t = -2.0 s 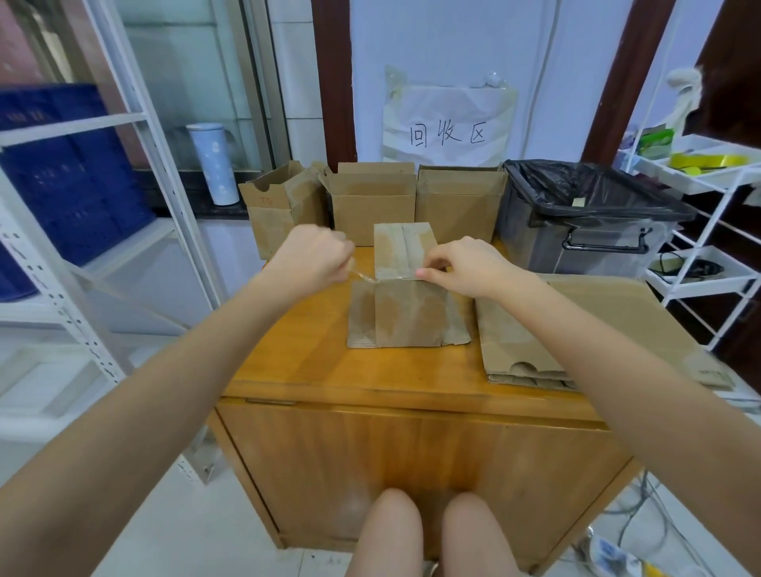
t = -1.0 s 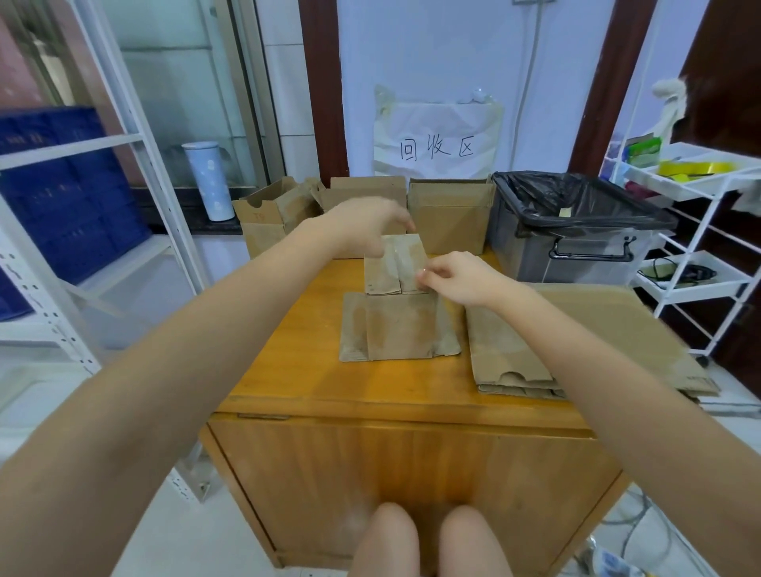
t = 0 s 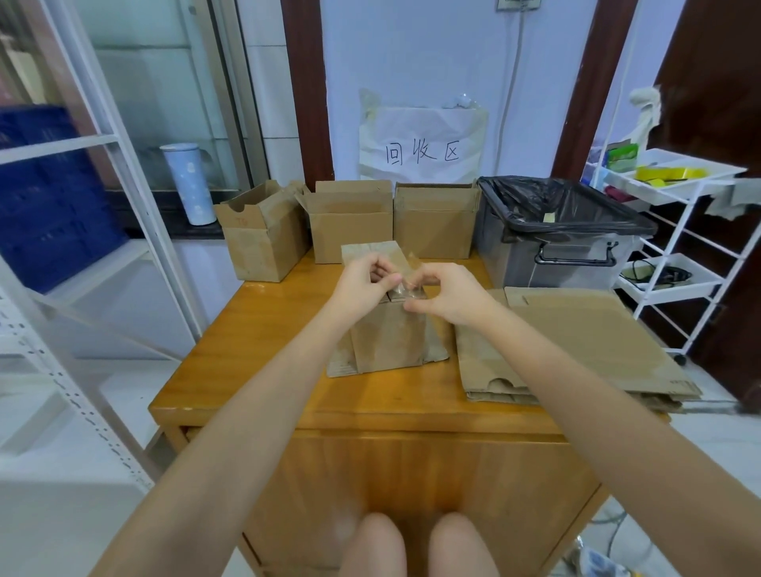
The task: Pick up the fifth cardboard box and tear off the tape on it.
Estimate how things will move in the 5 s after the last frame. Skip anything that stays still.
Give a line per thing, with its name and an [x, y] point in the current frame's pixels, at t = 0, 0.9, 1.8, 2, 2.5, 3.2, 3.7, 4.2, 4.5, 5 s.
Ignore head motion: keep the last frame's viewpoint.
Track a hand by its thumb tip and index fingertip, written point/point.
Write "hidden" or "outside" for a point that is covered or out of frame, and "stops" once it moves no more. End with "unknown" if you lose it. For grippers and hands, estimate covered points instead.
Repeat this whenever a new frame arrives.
clear yellowish packing tape: [401, 283] [402, 277] [405, 279] [403, 279] [410, 276] [391, 263] [388, 255] [387, 265] [393, 262] [388, 264]
left hand: [401, 278]/[395, 274] [403, 270]/[399, 273] [401, 271]/[396, 274] [402, 270]/[397, 275] [401, 270]/[396, 275] [381, 258]/[377, 267] [379, 253]/[377, 260] [392, 266]/[387, 257] stops
right hand: [401, 305]/[406, 289] [412, 295]/[422, 304] [413, 314]/[423, 298] [428, 315]/[427, 314] [443, 278]/[451, 282] [422, 253]/[431, 257] [389, 268]/[397, 272] [392, 267]/[400, 264] [402, 236]/[400, 260] [395, 265]/[394, 255]

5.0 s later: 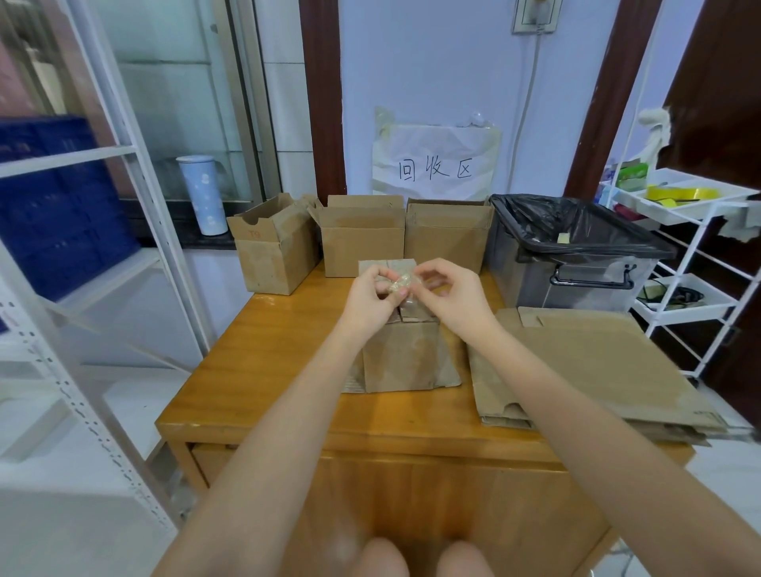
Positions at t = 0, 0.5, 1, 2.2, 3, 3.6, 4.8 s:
left hand: [405, 287]/[399, 281] [407, 289]/[401, 284] [409, 292]/[402, 288] [396, 280]/[398, 277] [402, 284]/[398, 280] [405, 294]/[399, 286] [390, 297]/[396, 290]
right hand: [411, 285]/[410, 274] [411, 289]/[409, 284] [410, 288]/[410, 288] [412, 267]/[401, 277] [406, 284]/[410, 276] [404, 292]/[403, 283] [398, 289]/[394, 287]

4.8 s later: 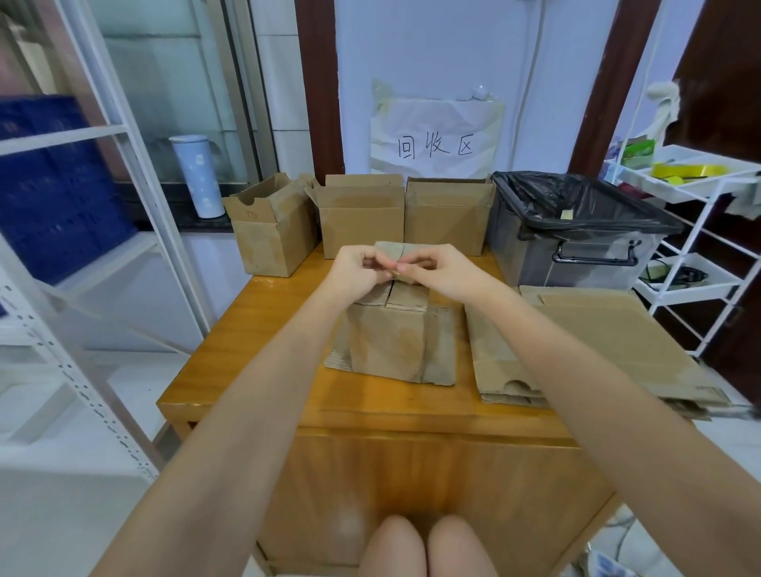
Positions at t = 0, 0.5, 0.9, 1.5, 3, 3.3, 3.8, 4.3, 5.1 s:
small taped cardboard box: [392, 314] [389, 317] [390, 318] [385, 327] [368, 327] stops
clear yellowish packing tape: [395, 269] [386, 271] [390, 265] [390, 259] [406, 249] [420, 248] [414, 265] [412, 260] [408, 263]
left hand: [389, 275]/[395, 268] [386, 277]/[376, 274] [404, 288]/[384, 264] [379, 291]/[386, 276] [380, 274]/[363, 274] [383, 275]/[364, 273] [379, 278]/[364, 279] stops
right hand: [397, 266]/[393, 265] [389, 277]/[389, 264] [395, 271]/[396, 256] [393, 271]/[404, 257] [399, 254]/[409, 250] [417, 247]/[430, 246] [406, 249]/[419, 262] [407, 270]/[417, 268] [400, 274]/[418, 259]

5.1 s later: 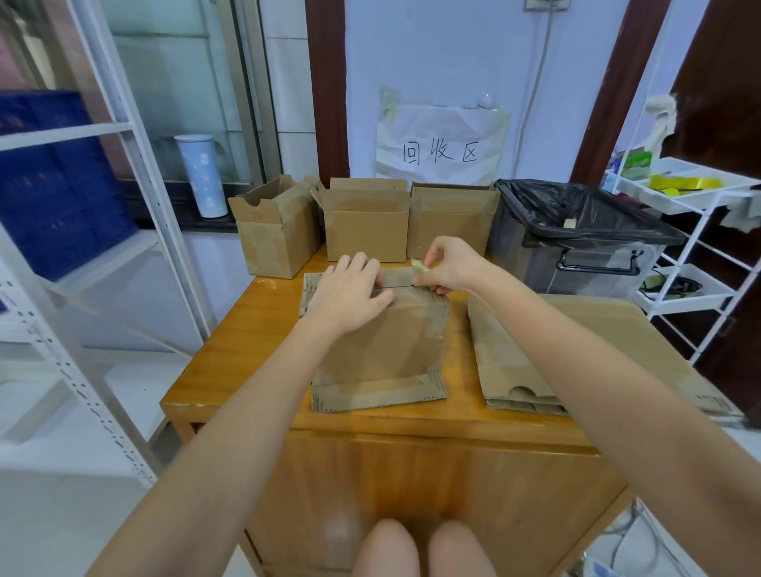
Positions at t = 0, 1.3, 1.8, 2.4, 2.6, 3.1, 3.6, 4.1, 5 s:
small taped cardboard box: [377, 331] [348, 329] [345, 325] [347, 324] [348, 326] [353, 328] [357, 328] [359, 325] [364, 326]
clear yellowish packing tape: [420, 268] [377, 300] [377, 300] [377, 300] [379, 301] [400, 298] [416, 291] [431, 291] [451, 286]
left hand: [391, 284]/[375, 283] [332, 283]/[372, 294] [323, 287]/[363, 289] [323, 288]/[366, 290] [325, 289]/[367, 291] [337, 279]/[374, 286] [352, 277]/[380, 277] [357, 273]/[383, 275] [374, 272]/[392, 266]
right hand: [407, 278]/[426, 264] [417, 298]/[400, 294] [412, 305]/[392, 298] [408, 313]/[399, 314] [409, 306]/[404, 311] [442, 285]/[440, 291] [447, 276]/[455, 272] [464, 292]/[475, 287] [480, 282]/[500, 272]

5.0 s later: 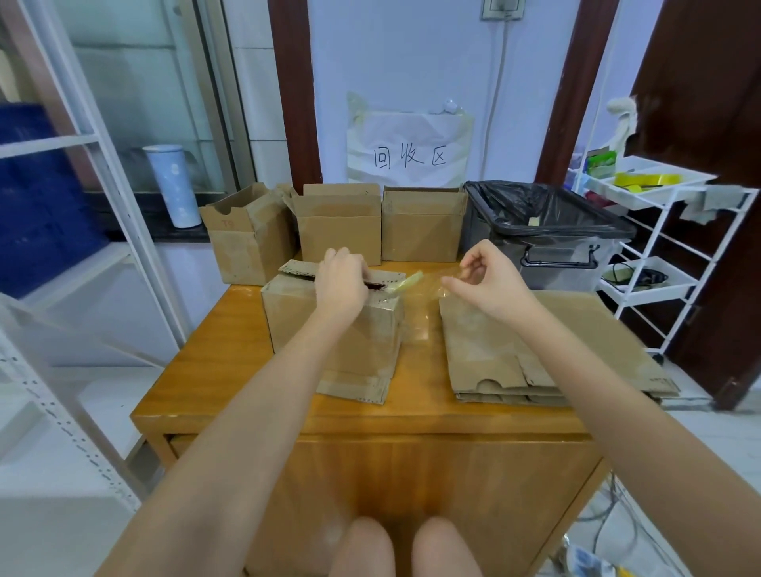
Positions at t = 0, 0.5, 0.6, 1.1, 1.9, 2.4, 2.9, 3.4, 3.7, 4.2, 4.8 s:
clear yellowish packing tape: [408, 283] [414, 281] [415, 280] [424, 275] [413, 275] [409, 275] [409, 276] [411, 278] [419, 282] [422, 297] [435, 330]
left hand: [344, 274]/[363, 267] [391, 277]/[389, 285] [394, 267]/[396, 279] [410, 276]/[413, 277] [406, 277]/[405, 276] [410, 288]/[413, 246] [403, 281]/[402, 272] [405, 265]/[403, 268] [392, 251]/[404, 273] [391, 259]/[403, 278] [389, 265]/[402, 283]
right hand: [444, 280]/[463, 269] [442, 264]/[459, 261] [444, 262]/[458, 258] [443, 262]/[459, 259] [419, 267]/[422, 260] [412, 282]/[414, 280] [417, 275]/[420, 261] [414, 296]/[420, 293] [425, 297]/[427, 292] [428, 308]/[431, 303] [445, 342]/[444, 335]

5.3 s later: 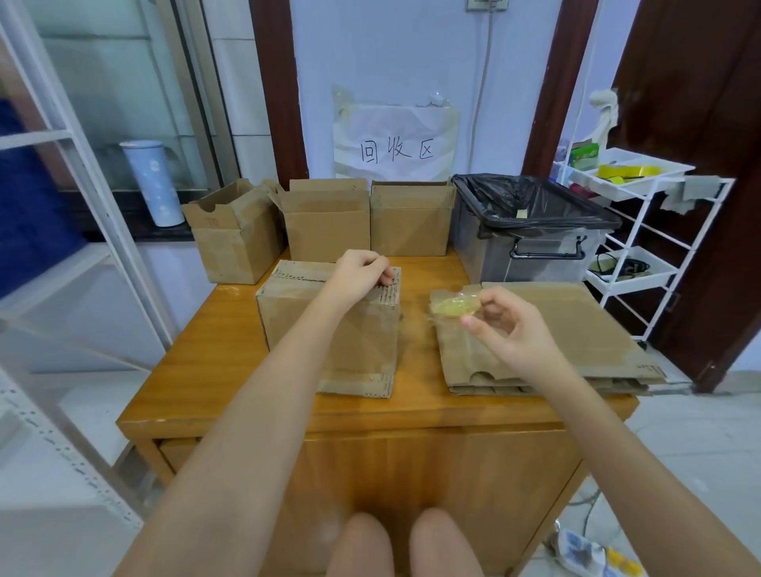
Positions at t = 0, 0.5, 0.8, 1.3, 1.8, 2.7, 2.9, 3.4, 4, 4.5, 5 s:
clear yellowish packing tape: [455, 306] [405, 266] [391, 247] [393, 248] [382, 244] [393, 247] [389, 251] [388, 248] [373, 244] stops
left hand: [382, 262]/[394, 279] [400, 243]/[406, 254] [397, 250]/[396, 257] [387, 241]/[387, 246] [379, 236]/[387, 239] [370, 225]/[376, 230] [373, 240]/[375, 237] [364, 226]/[388, 239] [374, 239]/[378, 248] [366, 238]/[370, 240] [370, 240]/[361, 236]
right hand: [460, 318]/[461, 312] [411, 258]/[408, 256] [396, 257]/[401, 244] [425, 234]/[422, 247] [381, 232]/[378, 235] [394, 237]/[394, 240] [386, 243]/[389, 246] [380, 238]/[392, 252] [385, 247]/[393, 230] [377, 270]/[373, 267] [408, 254]/[405, 257]

